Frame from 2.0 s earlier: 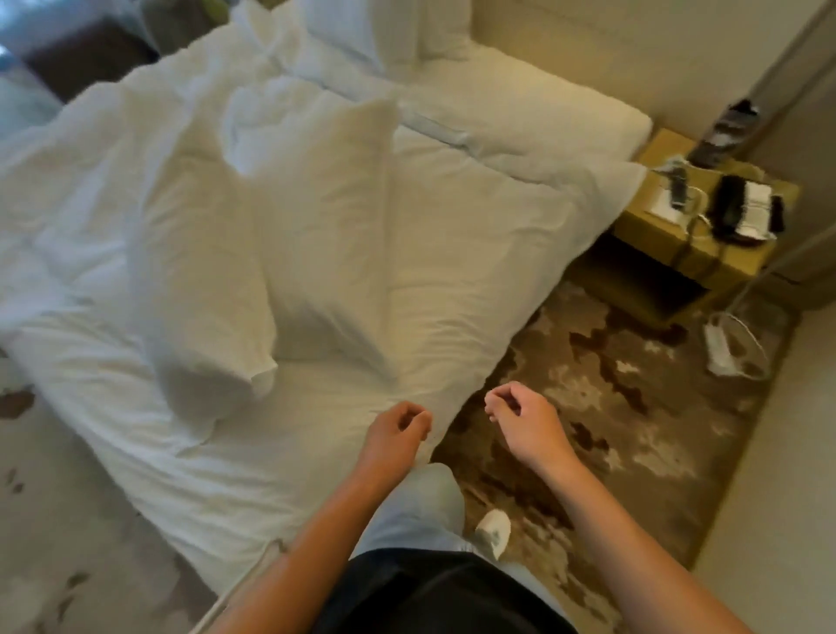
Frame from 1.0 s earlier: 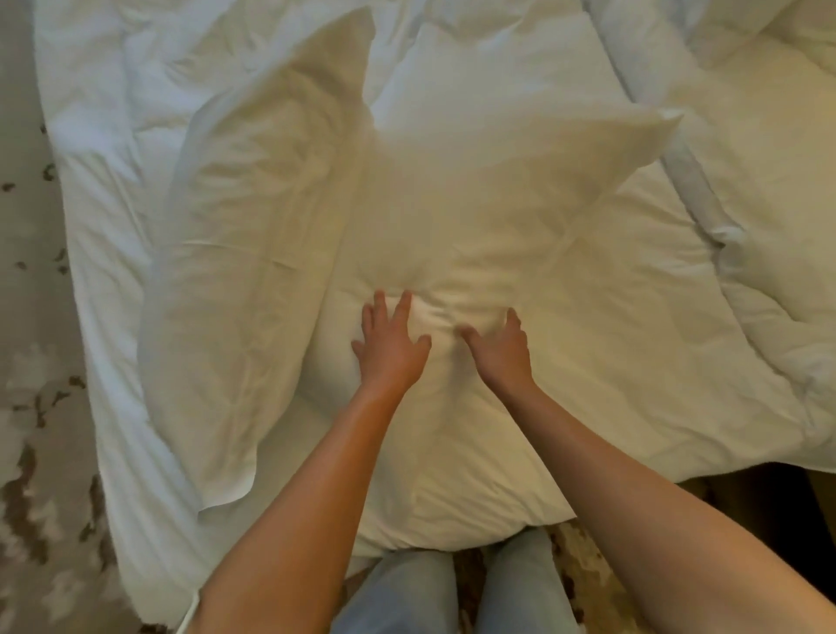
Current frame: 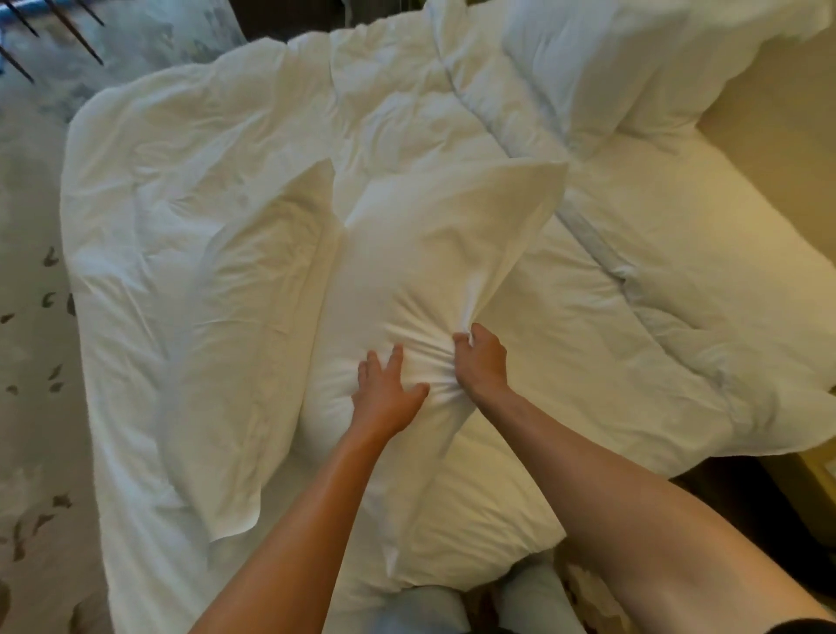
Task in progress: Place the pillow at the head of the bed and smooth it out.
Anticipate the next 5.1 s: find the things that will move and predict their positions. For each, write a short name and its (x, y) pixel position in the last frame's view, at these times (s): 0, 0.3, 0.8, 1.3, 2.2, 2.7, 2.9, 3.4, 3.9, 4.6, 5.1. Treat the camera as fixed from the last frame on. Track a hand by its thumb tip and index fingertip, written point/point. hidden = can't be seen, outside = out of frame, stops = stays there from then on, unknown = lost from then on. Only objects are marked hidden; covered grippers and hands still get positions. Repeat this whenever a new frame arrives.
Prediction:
large white pillow: (421, 314) (483, 362) (732, 450) outside outside (816, 284) (827, 278) (820, 272) (803, 283) (804, 277) (802, 274)
left hand: (427, 382)/(394, 344) (504, 389)/(470, 343) (702, 383)/(655, 320) outside outside/(830, 197) (735, 211)/(722, 213) (735, 197)/(721, 201) (708, 193)/(691, 204) (687, 197)/(671, 208) (670, 200)/(663, 207) (675, 167)/(664, 182)
right hand: (461, 335)/(466, 352) (560, 301)/(566, 322) (806, 290)/(810, 310) outside outside outside outside outside outside outside outside

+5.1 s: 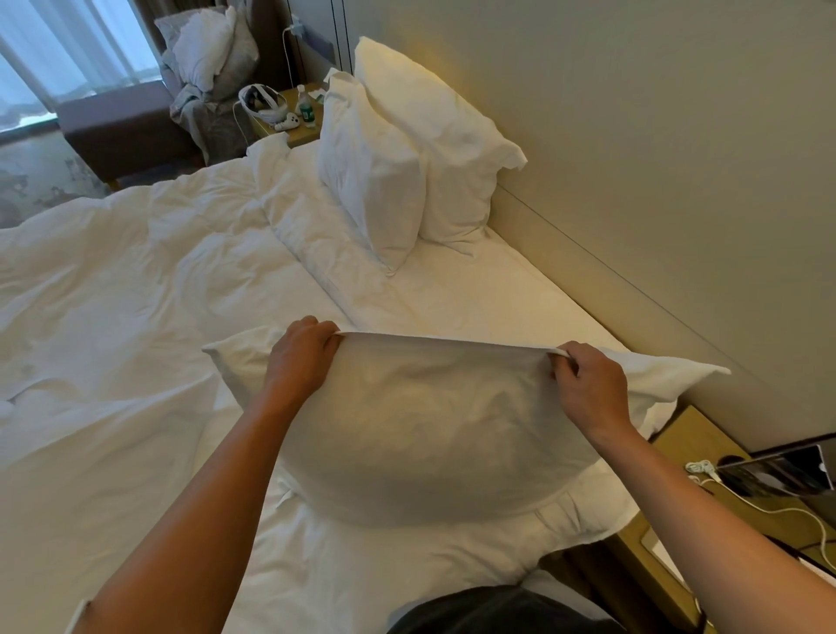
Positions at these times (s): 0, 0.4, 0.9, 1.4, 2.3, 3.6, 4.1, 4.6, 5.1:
large white pillow: (441, 425) (442, 434) (481, 349) (643, 98) (591, 194) (619, 206) (613, 221) (588, 225) (605, 208)
left hand: (334, 334)/(334, 345) (327, 343)/(333, 357) (339, 239)/(349, 244) outside/(471, 3) (469, 131)/(470, 140) (558, 139)/(552, 133) (548, 249)/(532, 234) (540, 273)/(503, 250) (583, 259)/(553, 230)
right hand: (561, 353)/(554, 370) (565, 355)/(556, 372) (596, 234)/(595, 259) (806, 9)/(786, 53) (670, 182)/(674, 208) (706, 208)/(694, 217) (592, 203)/(622, 183) (557, 221)/(559, 227) (599, 207)/(615, 195)

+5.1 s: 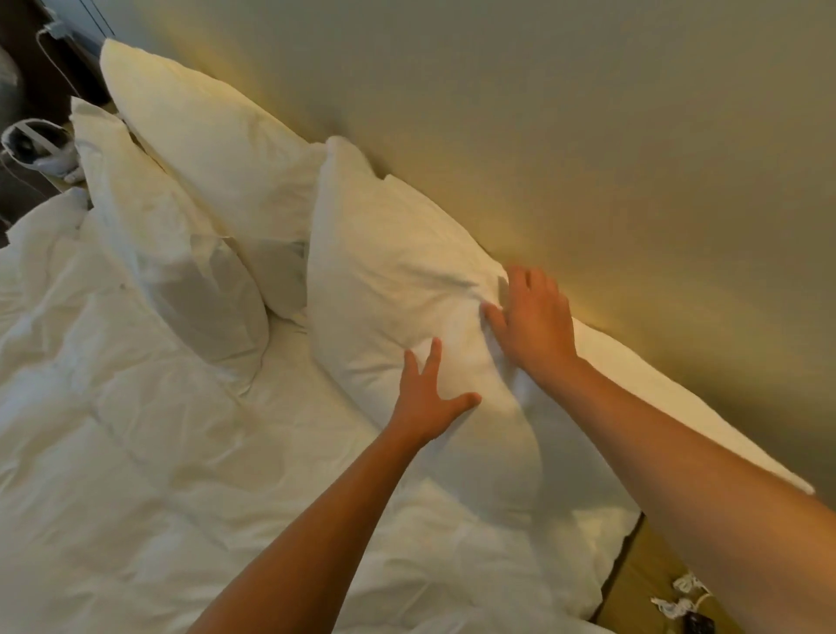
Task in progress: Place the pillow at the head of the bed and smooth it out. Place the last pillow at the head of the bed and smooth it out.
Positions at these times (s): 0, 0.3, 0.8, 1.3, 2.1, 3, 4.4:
large white pillow: (483, 350) (506, 353) (550, 352) (550, 380) outside stops
left hand: (480, 393)/(431, 338) (498, 393)/(443, 337) (536, 414)/(484, 351) (468, 477)/(422, 438) outside outside outside
right hand: (487, 304)/(509, 275) (525, 338)/(551, 340) (557, 322)/(570, 325) (540, 402)/(534, 354) outside outside outside

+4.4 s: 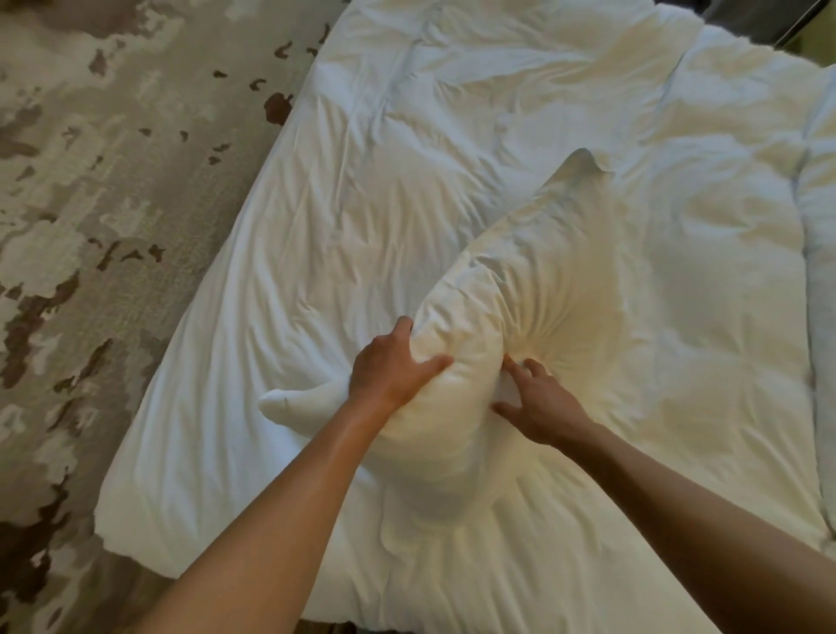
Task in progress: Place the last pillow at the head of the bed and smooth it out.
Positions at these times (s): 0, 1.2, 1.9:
small white pillow: (483, 346) (472, 486) (589, 560)
left hand: (454, 357)/(412, 337) outside/(448, 615) outside/(637, 593)
right hand: (491, 402)/(506, 351) (585, 564)/(611, 515) outside

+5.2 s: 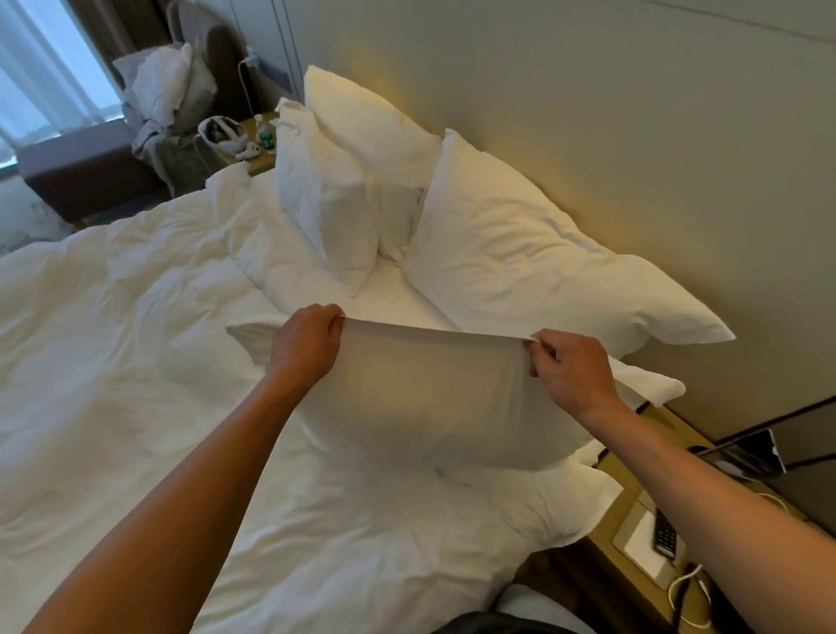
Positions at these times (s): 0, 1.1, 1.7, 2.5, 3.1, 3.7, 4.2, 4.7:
small white pillow: (438, 395) (463, 309) (460, 313) (439, 296) (452, 302) (454, 310) (464, 314) (483, 314)
left hand: (335, 313)/(339, 323) (419, 213)/(419, 214) (437, 322)/(429, 296) (439, 312)/(418, 292) (451, 330)/(424, 303) (461, 342)/(436, 316) (481, 343)/(450, 316) (510, 345)/(479, 328)
right hand: (532, 341)/(534, 365) (529, 293)/(523, 311) (457, 302)/(488, 283) (458, 274)/(473, 265) (487, 293)/(496, 307) (475, 297)/(480, 302) (497, 304)/(503, 298) (554, 281)/(550, 278)

